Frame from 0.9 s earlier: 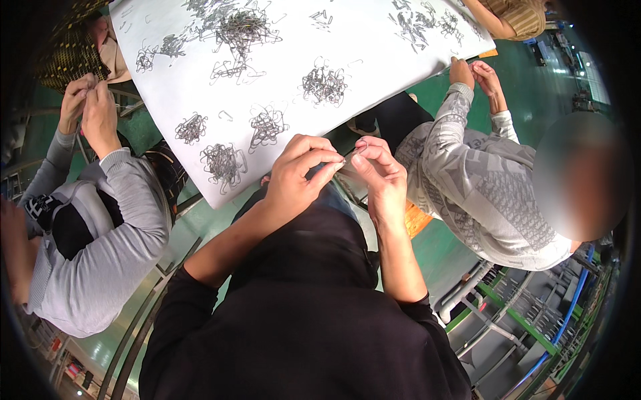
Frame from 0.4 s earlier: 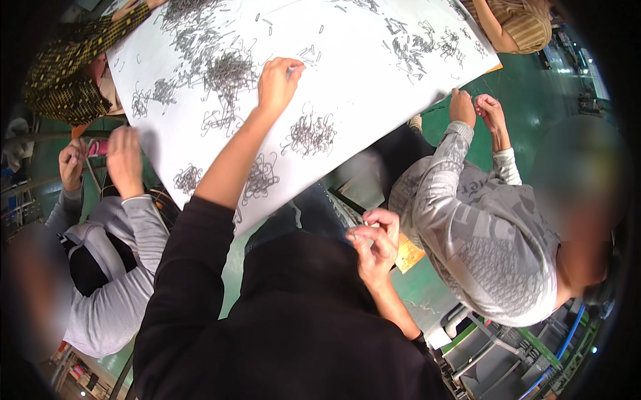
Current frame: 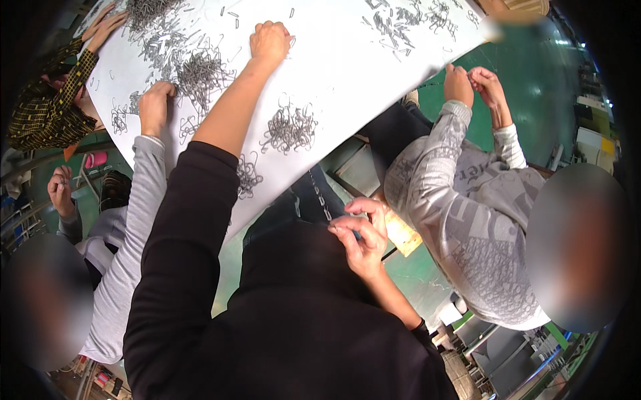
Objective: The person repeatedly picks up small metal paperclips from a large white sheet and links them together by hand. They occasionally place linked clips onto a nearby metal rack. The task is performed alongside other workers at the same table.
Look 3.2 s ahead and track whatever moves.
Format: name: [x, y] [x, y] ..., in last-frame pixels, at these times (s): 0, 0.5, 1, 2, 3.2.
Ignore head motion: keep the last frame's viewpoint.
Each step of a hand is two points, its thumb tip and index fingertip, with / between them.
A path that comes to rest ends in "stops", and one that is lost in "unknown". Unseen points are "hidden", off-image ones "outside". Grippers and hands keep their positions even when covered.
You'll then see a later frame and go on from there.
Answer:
chain of linked paperclips: [322, 201] [298, 219] [278, 227] hidden hidden
small metal paperclip: hidden [258, 87] [285, 216] hidden hidden
left hand: [290, 38]/[283, 37] [257, 90]/[253, 89] [280, 215]/[282, 206] [302, 236]/[302, 229] [285, 239]/[288, 236]
right hand: [332, 227]/[334, 223] [307, 230]/[312, 225] [286, 232]/[290, 227] [255, 46]/[253, 46] [262, 101]/[260, 92]

